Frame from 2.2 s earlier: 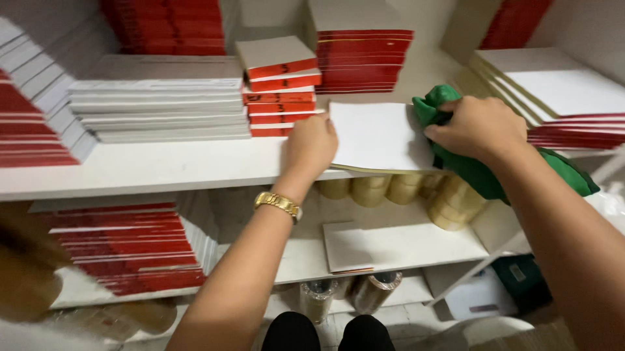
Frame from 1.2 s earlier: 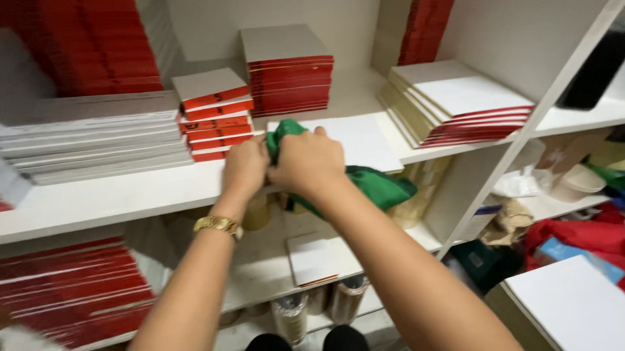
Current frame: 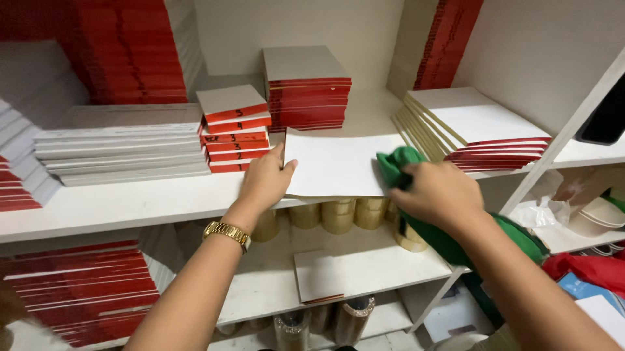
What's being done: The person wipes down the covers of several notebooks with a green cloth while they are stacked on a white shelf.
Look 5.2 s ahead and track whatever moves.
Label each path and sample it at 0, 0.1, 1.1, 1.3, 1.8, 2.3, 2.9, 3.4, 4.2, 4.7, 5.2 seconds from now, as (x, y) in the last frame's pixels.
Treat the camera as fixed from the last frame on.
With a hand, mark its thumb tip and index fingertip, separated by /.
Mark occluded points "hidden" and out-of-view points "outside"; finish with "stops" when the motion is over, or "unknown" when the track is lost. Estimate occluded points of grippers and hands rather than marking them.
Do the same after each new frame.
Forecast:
green cloth: (444, 216) (451, 232) (378, 174) (353, 186) (358, 166) (371, 177) (398, 195) (444, 203) (425, 190) (407, 173) (391, 159)
white notepad with red spine: (347, 164) (346, 165) (359, 165) (361, 169) (365, 169) (359, 167) (358, 167) (354, 165) outside (307, 67) (302, 63)
left hand: (298, 173)/(286, 156) (301, 171)/(293, 157) (285, 162)/(299, 162) (280, 172)/(297, 174) (294, 176)/(293, 179) (295, 171)/(298, 175) (294, 170)/(300, 175) (322, 165)/(298, 162) (264, 9)/outside (277, 98)/(310, 79) (313, 82)/(301, 72)
right hand: (396, 199)/(404, 187) (403, 206)/(409, 189) (340, 168)/(335, 145) (312, 179)/(316, 164) (300, 160)/(311, 154) (319, 170)/(330, 169) (339, 187)/(352, 181) (402, 180)/(409, 169) (382, 171)/(382, 158) (375, 156)/(378, 142) (375, 154)/(379, 141)

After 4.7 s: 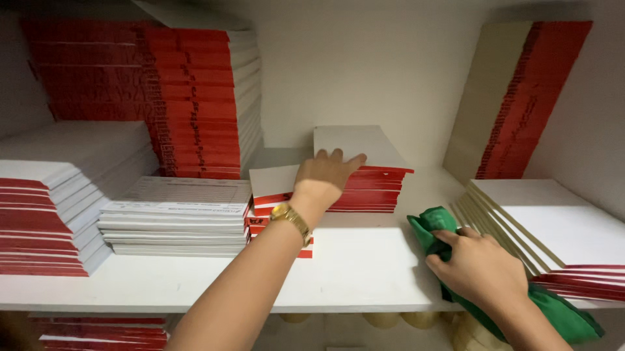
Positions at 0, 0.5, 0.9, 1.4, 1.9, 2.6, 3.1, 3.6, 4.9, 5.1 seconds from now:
green cloth: (478, 288) (456, 265) (460, 264) (454, 261) (452, 260) (449, 257) (487, 276) outside (379, 282) (434, 278)
white notepad with red spine: (557, 222) (557, 222) (557, 222) (557, 222) (557, 222) (557, 222) (557, 222) (566, 223) (407, 258) (398, 255)
left hand: (327, 182)/(363, 164) (365, 166)/(354, 155) (414, 186)/(425, 169) (413, 190)/(411, 181) (419, 213)/(405, 194) (415, 214)/(404, 196) (417, 206)/(426, 198) outside/(616, 260) (331, 251)/(324, 257) (335, 245)/(329, 249)
right hand: (436, 261)/(438, 240) (436, 258)/(440, 239) (440, 259)/(444, 239) (437, 257)/(441, 235) (437, 258)/(445, 236) (441, 262)/(447, 236) (444, 265)/(446, 238) outside (339, 259)/(344, 233) (394, 263)/(402, 250)

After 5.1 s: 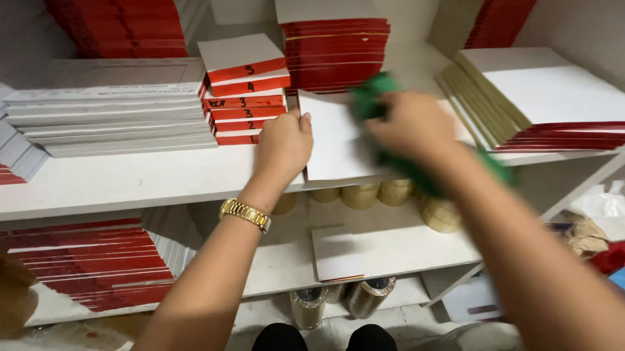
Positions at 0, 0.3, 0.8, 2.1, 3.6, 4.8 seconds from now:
green cloth: (415, 146) (400, 144) (433, 140) (389, 161) (493, 158) (488, 147)
white notepad with red spine: (376, 137) (373, 138) (377, 134) (380, 137) (420, 24) (372, 144)
left hand: (309, 125)/(304, 133) (305, 123)/(305, 136) (303, 122)/(305, 134) (304, 125)/(305, 143) (336, 20)/outside (289, 157)/(303, 163)
right hand: (374, 135)/(381, 123) (338, 136)/(345, 124) (366, 132)/(377, 121) (321, 144)/(333, 141) (498, 128)/(487, 116) (424, 125)/(434, 110)

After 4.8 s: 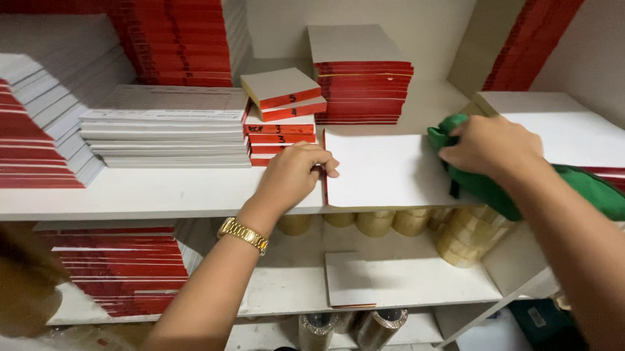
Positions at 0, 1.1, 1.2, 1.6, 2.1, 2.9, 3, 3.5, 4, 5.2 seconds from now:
green cloth: (508, 180) (450, 216) (492, 222) (545, 203) (486, 159) (461, 180) (461, 180) (460, 175) (458, 156) (428, 109)
white notepad with red spine: (395, 171) (397, 168) (396, 169) (400, 154) (404, 13) (357, 36) (353, 35) (356, 34) (362, 38) (361, 39)
left hand: (318, 178)/(330, 183) (318, 175)/(330, 178) (319, 177)/(331, 180) (360, 178)/(387, 159) (352, 30)/(333, 35) (398, 87)/(349, 54) (395, 89)/(401, 46) (394, 56)/(396, 46) (336, 9)/(305, 21) (318, 45)/(321, 57)
right hand: (446, 156)/(456, 143) (381, 190)/(394, 189) (434, 193)/(444, 191) (542, 168)/(530, 149) (484, 133)/(491, 113) (422, 149)/(427, 136) (423, 148)/(428, 135) (429, 150)/(434, 135) (457, 119)/(447, 112) (424, 82)/(427, 69)

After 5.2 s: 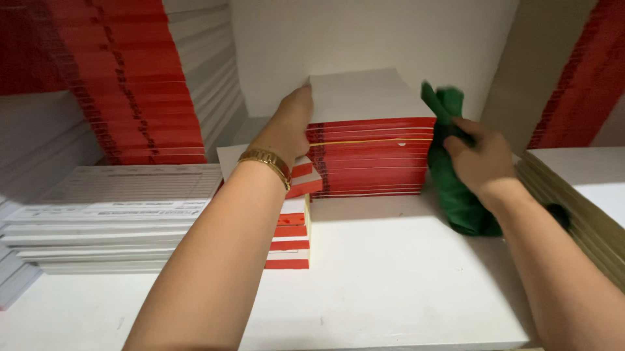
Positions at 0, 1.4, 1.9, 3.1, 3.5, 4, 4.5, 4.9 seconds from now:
green cloth: (461, 175) (477, 214) (435, 332) outside outside (418, 347) (441, 323) outside
white notepad with red spine: (591, 190) (591, 190) (591, 190) (569, 208) (433, 247) (453, 251) (450, 257) (442, 256)
left hand: (314, 105)/(319, 119) (301, 73)/(302, 98) (439, 126)/(452, 130) (539, 273)/(571, 249) (352, 256)/(344, 252) (340, 280)/(342, 259) (336, 291)/(337, 261) (346, 276)/(340, 245)
right hand: (453, 145)/(454, 126) (439, 178)/(448, 173) (391, 317)/(390, 306) outside outside (363, 310)/(363, 272) (344, 283)/(349, 260) (543, 278)/(549, 264)

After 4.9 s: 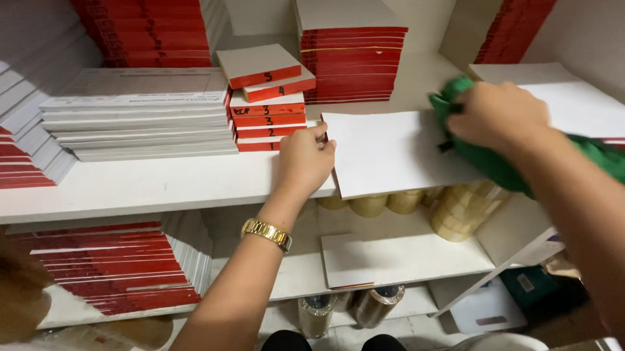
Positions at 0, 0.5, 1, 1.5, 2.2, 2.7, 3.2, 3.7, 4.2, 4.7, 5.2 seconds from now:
green cloth: (508, 151) (529, 192) (465, 200) (410, 197) (422, 149) (544, 221) (527, 191) (531, 156) (494, 165) (477, 146) (425, 149)
white notepad with red spine: (400, 153) (386, 145) (383, 145) (391, 140) (395, 149) (394, 143) (443, 80) (395, 142) (389, 145) stops
left hand: (333, 148)/(326, 131) (331, 148)/(327, 133) (330, 148)/(327, 132) (324, 150)/(325, 135) (331, 147)/(327, 132) (341, 153)/(334, 160) (353, 93)/(380, 83) (307, 164)/(333, 163) (321, 165)/(328, 161) stops
right hand: (461, 127)/(467, 124) (470, 155)/(473, 149) (402, 179)/(413, 173) (345, 169)/(358, 159) (375, 121)/(383, 117) (484, 181)/(480, 179) (518, 152)/(499, 129) (519, 149)/(490, 105) (446, 135)/(450, 125) (420, 127)/(430, 123) (369, 132)/(376, 125)

